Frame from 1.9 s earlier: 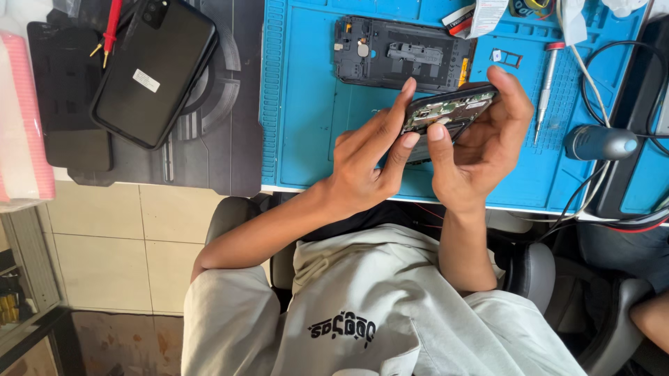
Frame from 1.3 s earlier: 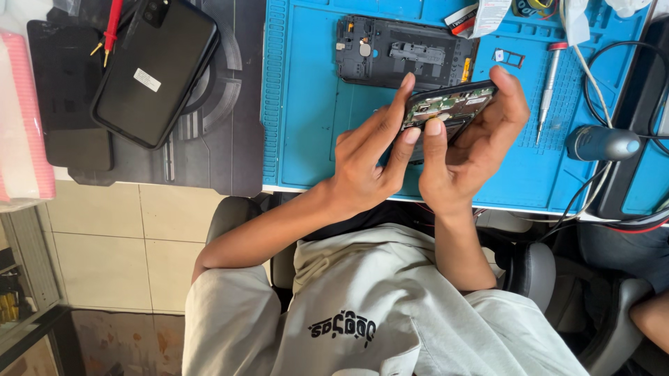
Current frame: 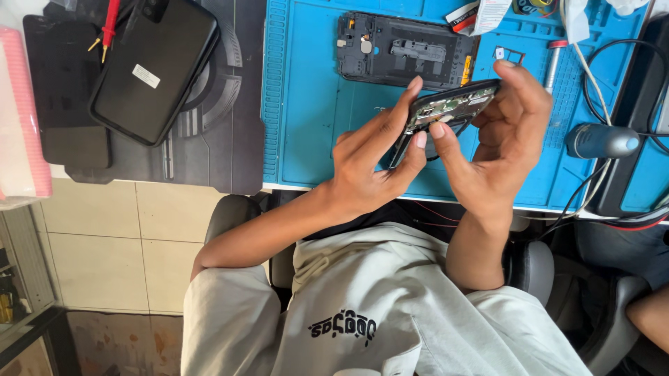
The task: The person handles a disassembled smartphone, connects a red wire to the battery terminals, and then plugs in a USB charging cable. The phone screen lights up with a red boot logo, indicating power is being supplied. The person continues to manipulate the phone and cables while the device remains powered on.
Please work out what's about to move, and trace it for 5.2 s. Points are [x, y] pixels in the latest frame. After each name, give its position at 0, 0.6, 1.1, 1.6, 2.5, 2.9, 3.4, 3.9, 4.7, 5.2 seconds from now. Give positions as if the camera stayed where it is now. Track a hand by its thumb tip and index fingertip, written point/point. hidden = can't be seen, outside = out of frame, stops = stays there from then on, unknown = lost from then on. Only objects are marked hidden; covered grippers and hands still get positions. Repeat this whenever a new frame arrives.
left hand: [422, 131]/[413, 83] [428, 134]/[423, 86] [423, 129]/[420, 81] [411, 121]/[407, 74] [415, 116]/[410, 66] [424, 123]/[410, 65] [434, 124]/[418, 67] [427, 117]/[415, 65] [428, 121]/[416, 71] [431, 125]/[422, 80]
right hand: [434, 121]/[501, 74] [440, 126]/[500, 78] [431, 130]/[504, 110] [416, 127]/[431, 123] [434, 103]/[439, 114] [446, 114]/[452, 117] [447, 119]/[459, 114] [446, 114]/[479, 115] [448, 116]/[490, 114] [452, 118]/[497, 115]

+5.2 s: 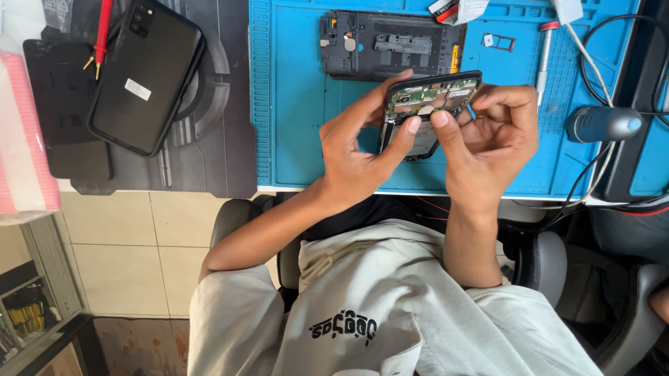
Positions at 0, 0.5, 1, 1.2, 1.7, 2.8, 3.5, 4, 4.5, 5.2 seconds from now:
left hand: [414, 121]/[400, 77] [416, 122]/[405, 83] [416, 123]/[407, 77] [416, 124]/[408, 85] [416, 123]/[406, 87] [415, 114]/[403, 69] [413, 114]/[400, 65] [404, 109]/[391, 64] [409, 111]/[394, 70] [423, 142]/[402, 55]
right hand: [437, 113]/[481, 107] [439, 111]/[494, 87] [435, 114]/[471, 76] [436, 115]/[466, 81] [436, 116]/[461, 85] [436, 107]/[463, 71] [438, 99]/[459, 69] [430, 96]/[458, 50] [426, 100]/[449, 58] [439, 105]/[447, 69]

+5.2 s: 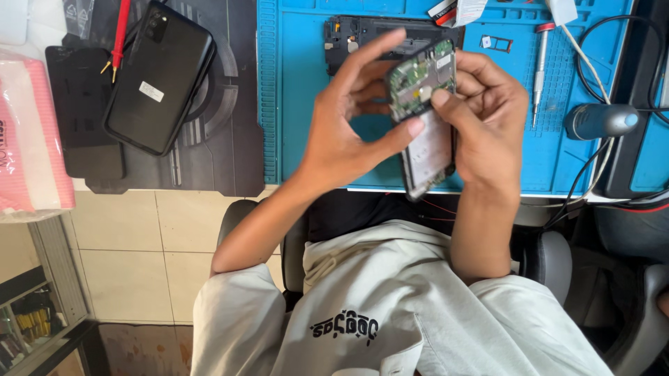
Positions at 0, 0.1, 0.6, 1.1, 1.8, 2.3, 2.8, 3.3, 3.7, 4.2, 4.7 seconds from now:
disassembled smartphone: [424, 115] [428, 131] [420, 122] [405, 107] [392, 96] [394, 94] [397, 95] [391, 99] [387, 99] [390, 100] [394, 99]
left hand: [419, 128]/[396, 45] [412, 163]/[400, 37] [406, 170]/[408, 61] [398, 153]/[376, 40] [406, 116]/[368, 37] [409, 118]/[373, 39] [408, 122]/[381, 41] [395, 137]/[376, 47] [393, 140]/[374, 48] [394, 140]/[376, 49] [399, 138]/[379, 45]
right hand: [436, 95]/[442, 60] [438, 109]/[439, 74] [422, 149]/[459, 67] [399, 150]/[433, 80] [415, 135]/[428, 77] [415, 136]/[431, 83] [405, 139]/[436, 104] [390, 151]/[427, 119] [388, 154]/[431, 122] [390, 154]/[435, 122] [394, 152]/[442, 123]

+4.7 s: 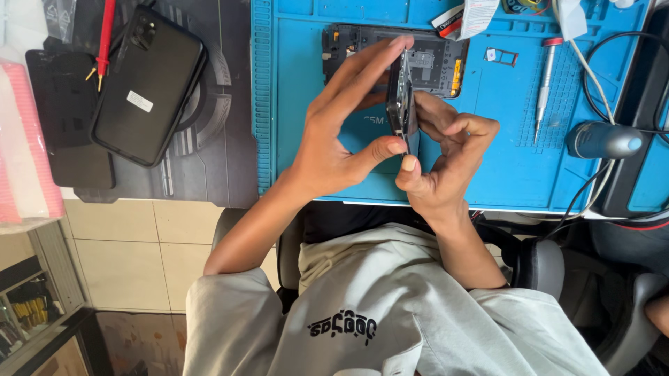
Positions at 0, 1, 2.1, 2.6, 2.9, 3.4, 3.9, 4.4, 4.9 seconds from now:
disassembled smartphone: [403, 109] [448, 114] [438, 90] [438, 87] [431, 79] [375, 90] [417, 131] [442, 148] [464, 156]
red and black wire with clips: [448, 221] [448, 221] [448, 221] [448, 221] [448, 221] [448, 221] [453, 224] [459, 235] [469, 233]
left hand: [409, 152]/[390, 53] [434, 155]/[409, 66] [397, 112]/[382, 46] [400, 107]/[383, 37] [430, 141]/[396, 46] [323, 66]/[412, 44] [369, 104]/[463, 93] [421, 118]/[474, 115] [472, 144]/[488, 138]
right hand: [402, 162]/[451, 131] [494, 146]/[464, 73] [489, 94]/[443, 66] [491, 90]/[437, 61] [479, 103]/[435, 80] [380, 239]/[388, 232] [461, 235]/[455, 228] [546, 261]/[547, 256] [516, 223]/[522, 222]

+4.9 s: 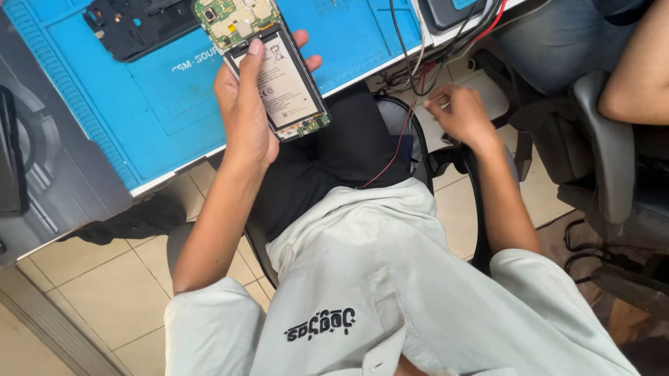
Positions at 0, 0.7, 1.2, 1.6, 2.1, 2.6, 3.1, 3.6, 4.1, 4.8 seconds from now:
disassembled smartphone: [268, 61] [259, 56] [247, 73] [261, 73] [263, 72] [244, 73] [114, 108] [114, 115] [119, 123] [118, 124]
red and black wire with clips: [402, 141] [448, 134] [477, 82] [476, 101] [451, 81] [419, 86] [438, 96] [429, 94] [426, 114] [432, 136]
left hand: [254, 43]/[279, 32] [256, 32]/[285, 22] [256, 43]/[286, 27] [249, 36]/[276, 36] [247, 33]/[278, 32] [218, 34]/[241, 31] [108, 92]/[72, 70] [127, 120]/[42, 98] [134, 121]/[59, 112] [317, 139]/[322, 95]
right hand: [427, 104]/[434, 100] [440, 109]/[428, 97] [488, 95]/[491, 72] [489, 134]/[491, 132] [467, 124]/[464, 115] [418, 104]/[416, 92] [445, 83]/[444, 91] [456, 63]/[452, 75] [454, 64]/[448, 85] [440, 81]/[428, 91]

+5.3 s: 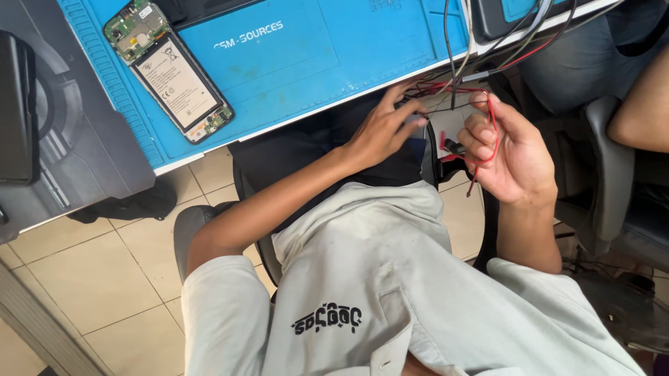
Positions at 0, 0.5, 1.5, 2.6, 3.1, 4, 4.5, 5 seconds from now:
red and black wire with clips: [473, 155] [465, 147] [416, 128] [406, 130] [407, 131] [402, 140] [403, 139] [429, 139]
left hand: [426, 123]/[427, 108] [436, 134]/[450, 144] [411, 138]/[414, 127] [400, 131]/[400, 136] [403, 133]/[402, 139] [397, 143]/[391, 155] [400, 142]/[391, 152] [427, 142]/[418, 152]
right hand: [497, 100]/[485, 107] [498, 88]/[482, 94] [432, 138]/[432, 129] [409, 134]/[420, 127] [409, 134]/[420, 126] [402, 147]/[407, 134] [403, 145]/[408, 137] [428, 149]/[431, 141]

